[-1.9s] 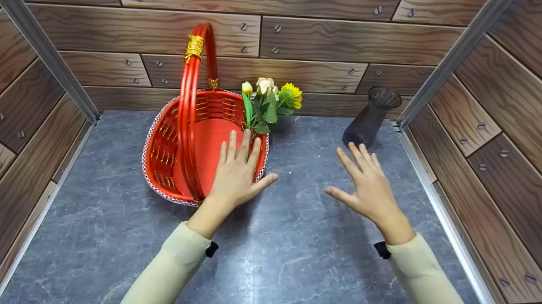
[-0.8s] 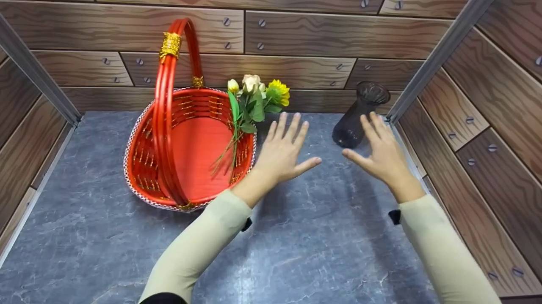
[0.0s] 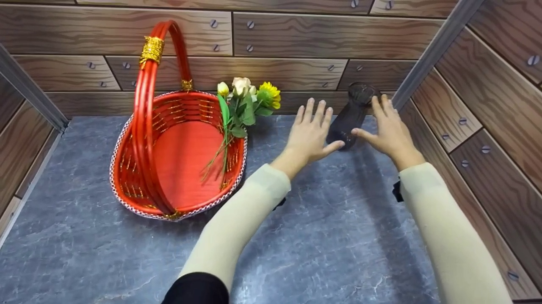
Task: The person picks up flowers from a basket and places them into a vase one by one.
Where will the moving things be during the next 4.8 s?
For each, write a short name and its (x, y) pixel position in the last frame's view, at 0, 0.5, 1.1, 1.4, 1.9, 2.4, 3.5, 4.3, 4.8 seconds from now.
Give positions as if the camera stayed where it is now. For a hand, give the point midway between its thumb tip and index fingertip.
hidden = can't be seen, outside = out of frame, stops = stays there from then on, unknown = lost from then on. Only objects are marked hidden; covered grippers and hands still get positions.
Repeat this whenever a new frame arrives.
dark ribbed glass vase: (351, 117) (351, 117) (351, 117) (351, 117) (353, 116) (340, 124) (323, 138) (315, 145) (311, 150)
left hand: (341, 131) (349, 122) (360, 120) (360, 116) (358, 113) (350, 108) (331, 116) (322, 124) (317, 128)
right hand: (368, 119) (376, 111) (374, 104) (375, 103) (371, 103) (363, 106) (345, 119) (337, 127) unknown

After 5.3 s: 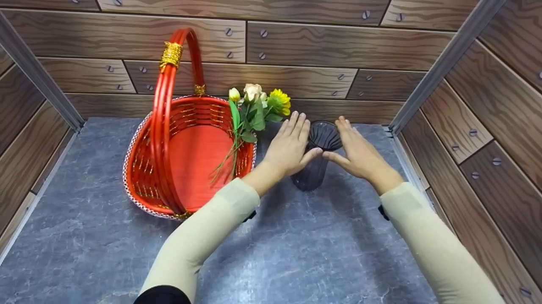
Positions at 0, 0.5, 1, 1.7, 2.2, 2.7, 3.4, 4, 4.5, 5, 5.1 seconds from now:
dark ribbed glass vase: (315, 161) (311, 163) (308, 165) (306, 162) hidden hidden (303, 163) stops

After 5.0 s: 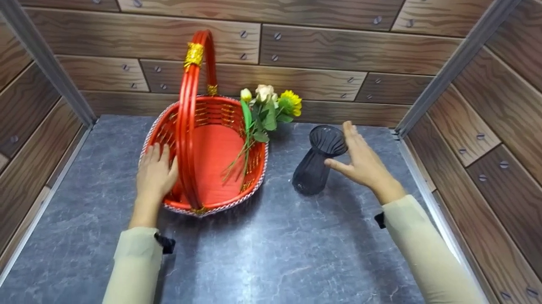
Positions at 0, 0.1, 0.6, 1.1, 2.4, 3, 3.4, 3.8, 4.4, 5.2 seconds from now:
yellow sunflower with stem: (279, 115) (279, 115) (279, 115) (279, 115) (279, 115) (278, 123) (278, 124) (277, 124) (275, 127) (271, 131)
right hand: (340, 147) (340, 145) (300, 158) (266, 156) (264, 146) (265, 144) (250, 152) (237, 162) (231, 156) (225, 171)

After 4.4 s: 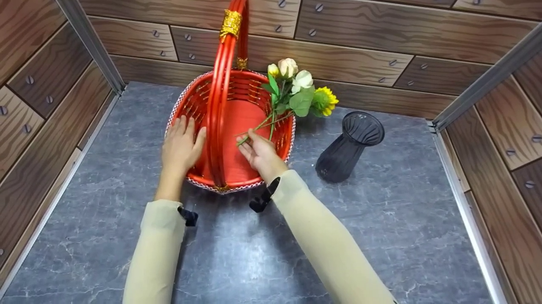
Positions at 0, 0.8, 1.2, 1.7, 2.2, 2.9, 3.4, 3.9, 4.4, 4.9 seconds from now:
yellow sunflower with stem: (305, 109) (300, 113) (299, 111) (301, 104) (300, 97) (280, 89) (268, 92) (288, 85) (303, 79) (314, 86)
right hand: (257, 135) (249, 150) (273, 132) (283, 117) (282, 115) (278, 116) (263, 129) (278, 122) (290, 117) (298, 116)

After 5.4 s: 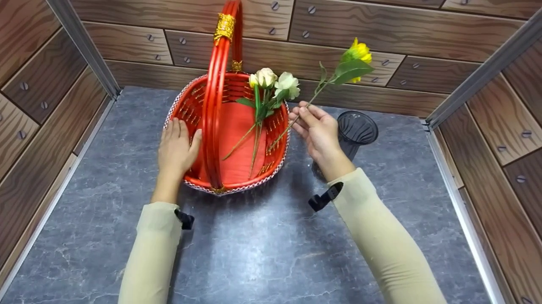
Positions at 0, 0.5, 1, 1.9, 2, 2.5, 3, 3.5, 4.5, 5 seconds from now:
yellow sunflower with stem: (323, 87) (336, 85) (350, 83) (403, 84) (407, 83) (432, 82) (433, 77) (405, 71) (346, 87) (335, 93)
right hand: (307, 112) (320, 108) (332, 106) (378, 104) (382, 104) (400, 102) (396, 106) (379, 111) (356, 122) (351, 127)

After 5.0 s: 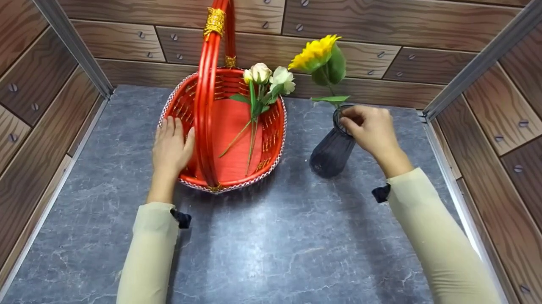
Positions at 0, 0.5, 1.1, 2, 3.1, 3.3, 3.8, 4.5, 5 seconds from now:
yellow sunflower with stem: (330, 87) (327, 98) (330, 108) (337, 110) stops
pale pink rose with stem: (257, 106) (257, 106) (257, 106) (257, 106) (257, 106) (257, 106) (257, 106) (256, 108) (235, 130)
right hand: (347, 121) (347, 126) (364, 119) (348, 137) (273, 132) (269, 129) (269, 128) (266, 130) (256, 134)

